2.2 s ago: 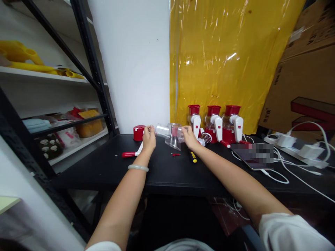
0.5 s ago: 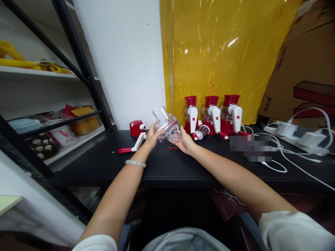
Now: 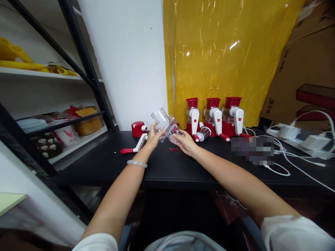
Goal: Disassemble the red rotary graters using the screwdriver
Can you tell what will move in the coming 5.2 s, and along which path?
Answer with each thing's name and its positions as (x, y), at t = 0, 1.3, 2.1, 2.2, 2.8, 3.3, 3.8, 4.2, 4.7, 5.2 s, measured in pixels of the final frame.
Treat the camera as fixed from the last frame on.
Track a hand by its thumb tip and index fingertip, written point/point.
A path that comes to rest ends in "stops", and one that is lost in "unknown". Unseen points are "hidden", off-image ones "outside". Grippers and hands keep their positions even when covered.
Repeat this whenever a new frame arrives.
clear plastic grater housing: (164, 123) (164, 127) (166, 127) (166, 127) (165, 128) (162, 123) (159, 125) (157, 118) (153, 127) (150, 125)
small clear plastic mount: (175, 137) (174, 142) (172, 142) (172, 143) (173, 143) (168, 143) stops
left hand: (165, 130)/(158, 123) (166, 132)/(157, 122) (167, 133)/(158, 123) (167, 133)/(158, 123) (167, 133)/(158, 123) (160, 126)/(151, 123) (137, 125)/(153, 122) (151, 125)/(151, 125) (139, 126)/(137, 124) (140, 128)/(137, 125)
right hand: (173, 134)/(178, 130) (177, 143)/(169, 141) (175, 145)/(168, 143) (176, 145)/(168, 142) (180, 145)/(171, 140) (174, 140)/(164, 128) (161, 135)/(157, 119) (151, 118)/(161, 109) (147, 122)/(158, 114) (144, 122)/(154, 114)

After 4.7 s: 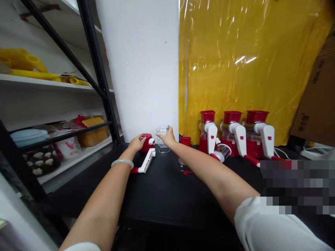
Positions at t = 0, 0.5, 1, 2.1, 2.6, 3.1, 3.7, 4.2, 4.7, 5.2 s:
small clear plastic mount: (182, 162) (182, 162) (182, 162) (187, 158) (185, 154) (183, 153) stops
left hand: (148, 137)/(146, 135) (149, 140)/(146, 136) (149, 140)/(146, 136) (177, 152)/(177, 151) (179, 157)/(178, 151) (177, 153)/(175, 150) (175, 151)/(175, 148) (175, 152)/(175, 148) (175, 155)/(175, 151) (175, 157)/(175, 155)
right hand: (157, 134)/(169, 125) (154, 133)/(165, 125) (156, 134)/(166, 125) (186, 160)/(185, 157) (181, 150)/(181, 153) (183, 155)/(181, 147) (185, 153)/(181, 150) (185, 152)/(181, 152) stops

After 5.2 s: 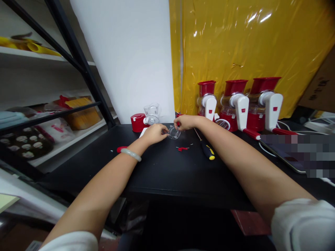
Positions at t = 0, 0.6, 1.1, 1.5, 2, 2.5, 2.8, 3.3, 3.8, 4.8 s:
small clear plastic mount: (174, 132) (173, 133) (170, 133) (167, 128) (165, 128) stops
left hand: (169, 135)/(169, 133) (168, 136)/(168, 135) (159, 123)/(158, 125) (153, 119)/(153, 122) (153, 119)/(152, 123) (153, 119)/(152, 123) stops
right hand: (181, 130)/(177, 130) (180, 130)/(177, 130) (176, 130)/(176, 130) (171, 130)/(170, 124) (167, 127)/(168, 124) (166, 133)/(169, 132) (164, 132)/(168, 132) (164, 133)/(167, 132) (164, 133)/(167, 132) (167, 130)/(167, 129)

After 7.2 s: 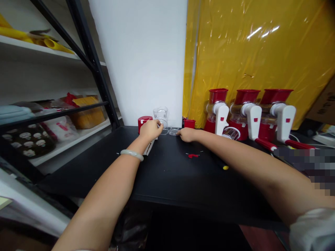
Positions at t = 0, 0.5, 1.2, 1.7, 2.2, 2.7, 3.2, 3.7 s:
red rotary grater with white crank: (218, 118) (218, 118) (218, 118) (218, 118) (217, 117) (216, 117) (217, 117) (211, 117)
red food pusher: (218, 95) (218, 95) (218, 95) (218, 95) (216, 94) (214, 94) (215, 94) (212, 91)
right hand: (182, 138)/(177, 137) (180, 136)/(173, 133) (181, 137)/(173, 134) (188, 114)/(180, 113) unknown

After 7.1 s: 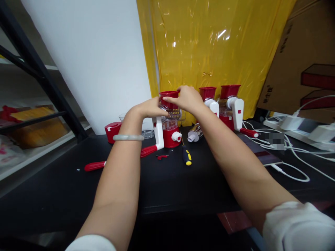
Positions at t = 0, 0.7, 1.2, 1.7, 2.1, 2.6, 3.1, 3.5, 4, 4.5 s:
red rotary grater with white crank: (170, 123) (173, 125) (173, 125) (173, 124) (174, 125) (174, 125) (175, 126) (175, 126) (175, 126) (178, 128)
red food pusher: (169, 98) (173, 100) (175, 100) (175, 99) (175, 99) (176, 94) (177, 92) (178, 90) (178, 88) (180, 87)
left hand: (169, 116)/(175, 103) (173, 117)/(177, 103) (174, 118)/(175, 103) (177, 120)/(177, 101) (177, 120)/(176, 101) (177, 120)/(177, 103) (175, 120)/(175, 100) (175, 119)/(177, 100) (175, 120)/(175, 99) (178, 120)/(178, 99)
right hand: (163, 99)/(175, 96) (167, 97)/(179, 94) (168, 97)/(180, 91) (167, 97)/(181, 94) (167, 96)/(180, 92) (168, 88)/(180, 85) (167, 87)/(180, 81) (167, 86)/(181, 80) (166, 84)/(181, 79) (168, 83)/(182, 76)

